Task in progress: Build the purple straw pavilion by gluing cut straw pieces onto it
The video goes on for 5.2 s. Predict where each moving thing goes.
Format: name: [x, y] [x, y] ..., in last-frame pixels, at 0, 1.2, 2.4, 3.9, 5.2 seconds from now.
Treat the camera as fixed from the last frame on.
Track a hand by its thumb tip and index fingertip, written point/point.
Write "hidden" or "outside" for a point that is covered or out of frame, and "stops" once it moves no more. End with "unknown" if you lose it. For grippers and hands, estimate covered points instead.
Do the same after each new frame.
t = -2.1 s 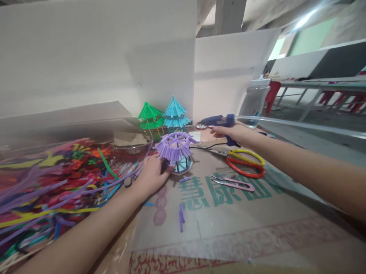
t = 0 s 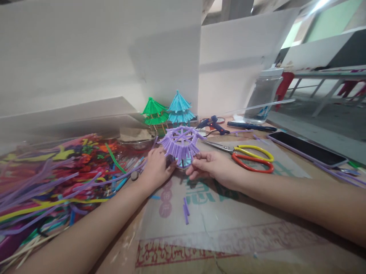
right hand: [188, 162]/[193, 164] [189, 160]/[191, 165] [188, 160]/[192, 165] [193, 154]/[196, 163] [210, 142]/[213, 146]

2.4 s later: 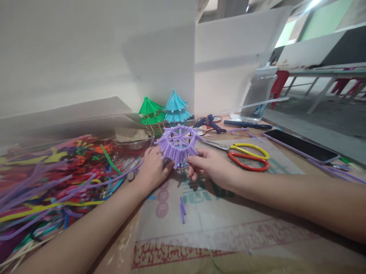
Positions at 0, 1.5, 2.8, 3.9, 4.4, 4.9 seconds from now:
purple straw pavilion: [178, 145] [178, 145] [178, 145] [178, 145] [182, 148] [187, 150]
pink thread snips: [235, 176] [235, 176] [235, 176] [230, 177] [203, 155] [199, 160]
left hand: [171, 162]/[172, 155] [173, 160]/[172, 153] [172, 160]/[169, 159] [172, 160]/[167, 162] [172, 164]/[176, 156] [172, 168]/[175, 163]
right hand: [184, 160]/[189, 164] [188, 154]/[192, 162] [205, 141]/[209, 145] [235, 174]/[235, 176] [211, 156]/[201, 150] [210, 160]/[196, 154]

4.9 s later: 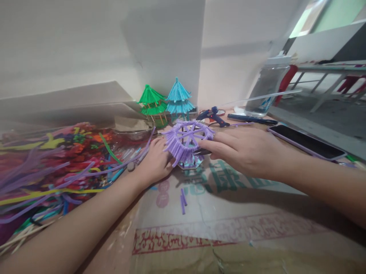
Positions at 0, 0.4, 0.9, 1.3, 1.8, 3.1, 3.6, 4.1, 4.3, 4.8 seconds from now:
purple straw pavilion: [188, 142] [187, 143] [188, 142] [184, 144] [184, 144] [178, 142] stops
pink thread snips: [202, 152] [200, 154] [200, 155] [208, 147] [203, 152] [203, 154] stops
left hand: [173, 160]/[176, 155] [173, 162]/[175, 158] [173, 161]/[177, 152] [175, 156]/[182, 148] [173, 159]/[181, 152] [178, 155]/[186, 143] [172, 157]/[182, 145] stops
right hand: [214, 152]/[199, 145] [215, 152]/[206, 153] [214, 154]/[206, 151] [220, 145]/[211, 143] [216, 150]/[210, 150] [206, 156]/[200, 152] [203, 159]/[197, 154] stops

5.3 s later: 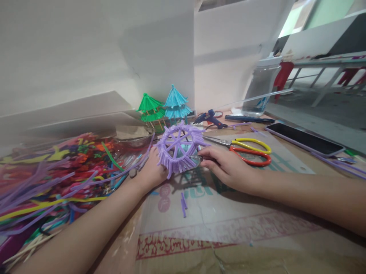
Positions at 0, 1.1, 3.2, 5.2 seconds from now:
pink thread snips: [199, 158] [200, 156] [208, 176] [208, 176]
right hand: [202, 161]/[197, 160] [204, 160]/[197, 158] [201, 142]/[199, 149] [210, 127]/[215, 134]

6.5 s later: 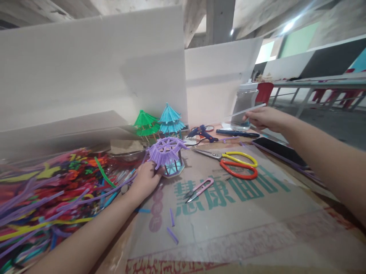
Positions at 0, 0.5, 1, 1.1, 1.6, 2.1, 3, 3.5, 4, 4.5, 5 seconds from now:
purple straw pavilion: [168, 155] [169, 156] [174, 158] [176, 160] [178, 165] [175, 161] [165, 153] stops
left hand: [162, 167]/[160, 168] [162, 168]/[161, 169] [159, 174]/[166, 165] [161, 175]/[166, 166] [162, 177]/[167, 166] [161, 175]/[168, 165] [163, 167]/[164, 162] [163, 167]/[161, 168] stops

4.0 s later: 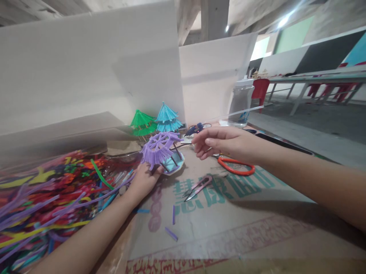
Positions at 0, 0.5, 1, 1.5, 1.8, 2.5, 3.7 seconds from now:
purple straw pavilion: [162, 152] [163, 153] [163, 153] [163, 153] [163, 154] [168, 157] [169, 156]
right hand: [203, 142]/[194, 145] [204, 152]/[194, 149] [209, 132]/[203, 141] [214, 148]/[206, 144] [222, 138]/[215, 140] [204, 146]/[203, 148] [237, 138]/[242, 141]

